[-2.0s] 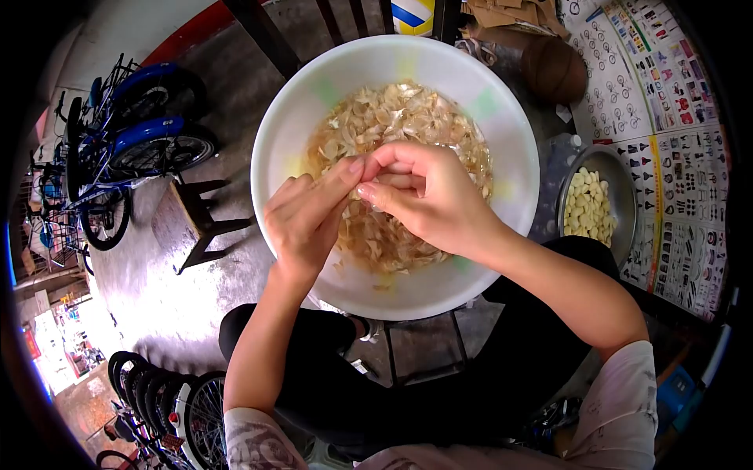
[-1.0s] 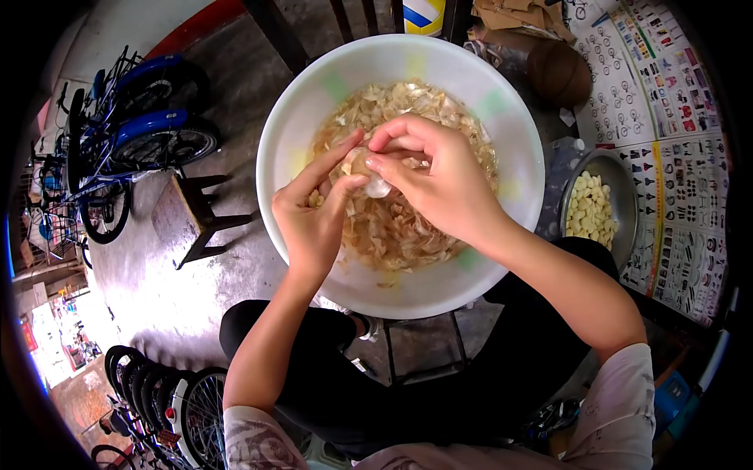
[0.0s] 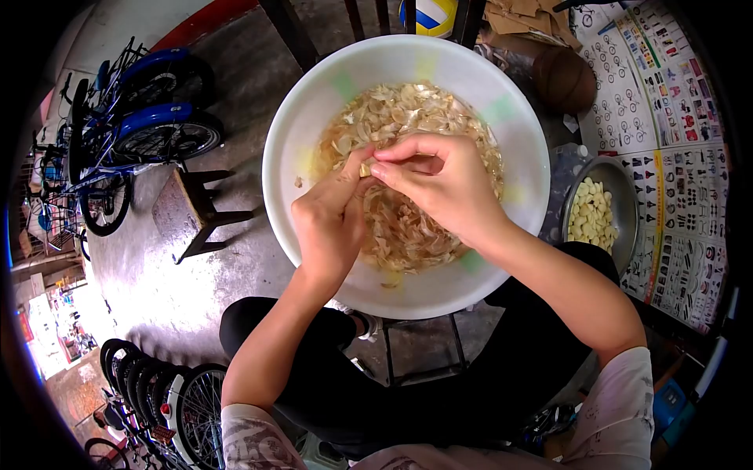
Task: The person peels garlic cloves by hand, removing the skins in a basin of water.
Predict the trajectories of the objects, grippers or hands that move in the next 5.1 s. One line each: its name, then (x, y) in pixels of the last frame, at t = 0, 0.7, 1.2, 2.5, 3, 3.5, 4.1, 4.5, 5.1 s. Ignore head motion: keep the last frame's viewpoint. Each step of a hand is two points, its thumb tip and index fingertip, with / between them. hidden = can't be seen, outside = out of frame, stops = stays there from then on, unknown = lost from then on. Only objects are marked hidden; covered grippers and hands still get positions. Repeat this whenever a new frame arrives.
garlic clove: (366, 168) (370, 176) (349, 157) (380, 186) (377, 178) (388, 180) (369, 166) (353, 157) (336, 146)
left hand: (357, 184)/(366, 145) (355, 195)/(370, 152) (355, 166)/(352, 135) (400, 199)/(386, 171) (385, 193)/(374, 166) (393, 193)/(390, 171) (373, 173)/(373, 161) (352, 166)/(359, 153) (340, 154)/(345, 140)
right hand: (378, 170)/(378, 164) (384, 182)/(389, 175) (385, 170)/(385, 160) (401, 191)/(404, 181) (393, 177)/(385, 159) (404, 177)/(397, 171) (396, 165)/(397, 169) (393, 166)/(396, 165) (401, 167)/(388, 163)

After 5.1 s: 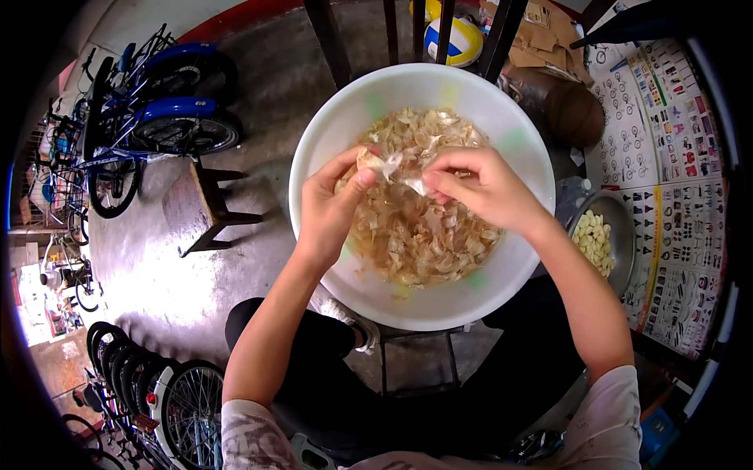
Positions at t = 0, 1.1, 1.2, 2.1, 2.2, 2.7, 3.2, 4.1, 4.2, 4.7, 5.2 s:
garlic clove: (369, 162) (405, 192) (405, 193) (400, 188) (397, 186) (389, 180) (398, 185) stops
left hand: (374, 170)/(377, 157) (404, 205)/(399, 192) (402, 204)/(398, 192) (403, 200)/(399, 179) (401, 200)/(395, 179) (395, 199)/(379, 178) (404, 203)/(386, 184) (405, 204)/(395, 185) stops
right hand: (429, 188)/(417, 183) (414, 200)/(418, 192) (413, 199)/(417, 192) (410, 197)/(422, 193) (412, 197)/(423, 193) (413, 180)/(417, 170) (409, 191)/(408, 180) stops

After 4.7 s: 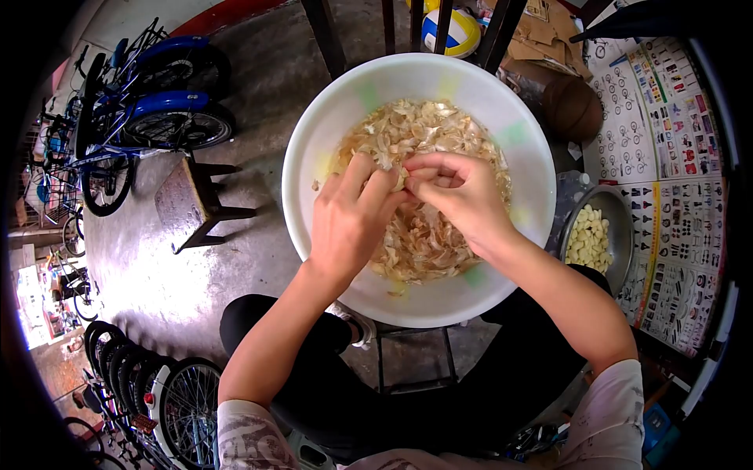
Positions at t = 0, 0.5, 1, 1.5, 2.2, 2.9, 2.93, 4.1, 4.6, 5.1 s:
garlic clove: (399, 177) (397, 178) (396, 177) (393, 176) (396, 177) (407, 178) (407, 179) (368, 155) (398, 172) (406, 176)
left hand: (403, 196)/(393, 180) (400, 198)/(389, 180) (401, 199)/(387, 176) (399, 197)/(386, 174) (395, 194)/(385, 179) (398, 197)/(396, 180) (398, 198)/(397, 180) (371, 163)/(382, 166) (398, 186)/(398, 166) (400, 189)/(407, 159)
right hand: (413, 186)/(404, 170) (411, 187)/(403, 171) (409, 184)/(401, 169) (403, 181)/(397, 166) (407, 185)/(399, 169) (414, 189)/(405, 169) (414, 190)/(405, 168) (405, 203)/(394, 162) (411, 169)/(408, 146) (423, 172)/(418, 143)

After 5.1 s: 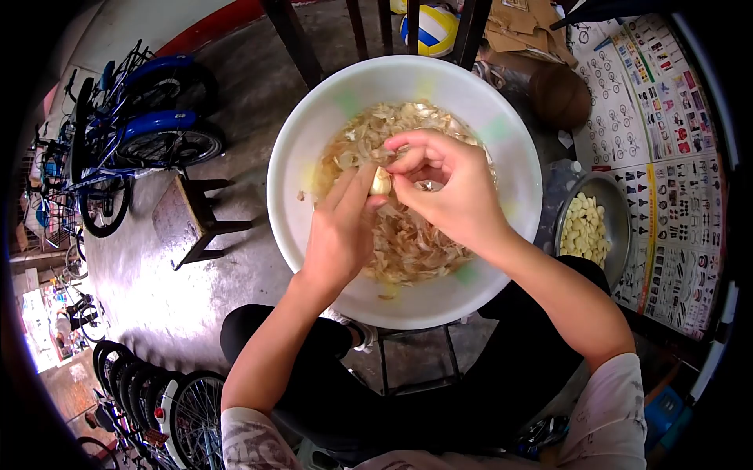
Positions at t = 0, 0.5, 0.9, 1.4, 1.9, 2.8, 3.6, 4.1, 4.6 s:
garlic clove: (380, 181) (377, 177) (383, 177) (363, 170) (381, 178) (376, 180) (368, 174) (368, 178) (342, 171)
left hand: (376, 194)/(380, 165) (373, 193)/(377, 158) (377, 189)/(382, 160) (360, 180)/(371, 162) (376, 189)/(384, 165) (380, 181)/(391, 179) (366, 177)/(376, 173) (367, 179)/(372, 177) (326, 166)/(347, 179)
right hand: (396, 177)/(389, 147) (391, 181)/(388, 152) (395, 181)/(402, 149) (391, 171)/(391, 140) (394, 182)/(390, 143) (392, 188)/(396, 137) (369, 204)/(377, 164) (376, 198)/(391, 190) (399, 171)/(403, 165)

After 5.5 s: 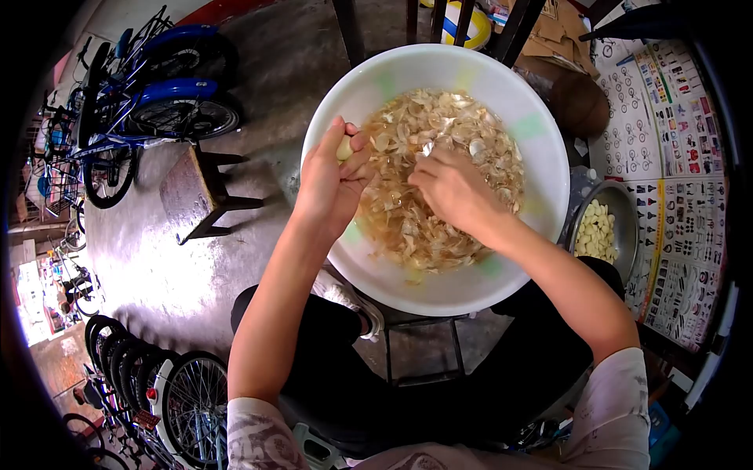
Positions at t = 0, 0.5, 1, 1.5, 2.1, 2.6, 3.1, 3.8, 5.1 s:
garlic clove: (345, 148) (341, 149) (335, 145) (430, 185) hidden hidden hidden hidden hidden
handful of wet garlic cloves and skins: hidden hidden hidden hidden hidden hidden (413, 131) (424, 158) (410, 213)
left hand: (342, 118)/(352, 131) (339, 122)/(351, 132) (312, 114)/(342, 133) (431, 181)/(440, 176) (410, 261)/(416, 236) (408, 211)/(414, 190) (437, 165)/(392, 110) (390, 139)/(405, 134) (404, 164)/(425, 175)
right hand: (424, 190)/(418, 183) (395, 203)/(396, 197) (420, 167)/(416, 179) (441, 132)/(412, 150) (609, 216)/(613, 221) (462, 150)/(474, 128) (425, 118)/(440, 100) (449, 150)/(436, 147) (445, 183)/(441, 182)

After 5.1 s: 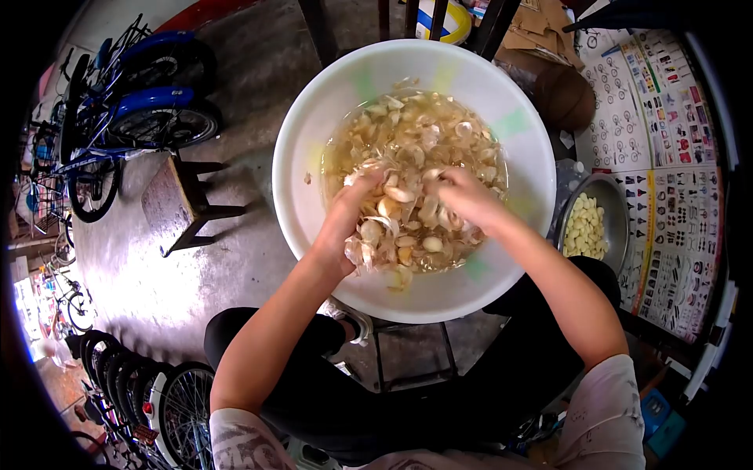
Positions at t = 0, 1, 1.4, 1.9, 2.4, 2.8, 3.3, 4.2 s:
handful of wet garlic cloves and skins: (388, 217) (374, 202) (375, 207) (381, 215) (385, 222) (379, 209) (377, 213) (377, 216)
garlic clove with skin: hidden hidden hidden hidden (377, 192) (408, 148) (399, 162) (400, 172)
left hand: (378, 168)/(402, 178) (351, 156)/(387, 155) (347, 160)/(384, 151) (357, 167)/(395, 164) (360, 169)/(394, 166) (356, 164)/(394, 160) (358, 157)/(394, 155) (395, 169)/(396, 152)
right hand: (424, 185)/(420, 183) (453, 183)/(433, 165) (405, 168)/(389, 156) (385, 203)/(386, 188) (382, 208)/(369, 182) (412, 153)/(392, 139) (409, 165)/(391, 157) (418, 169)/(411, 156)

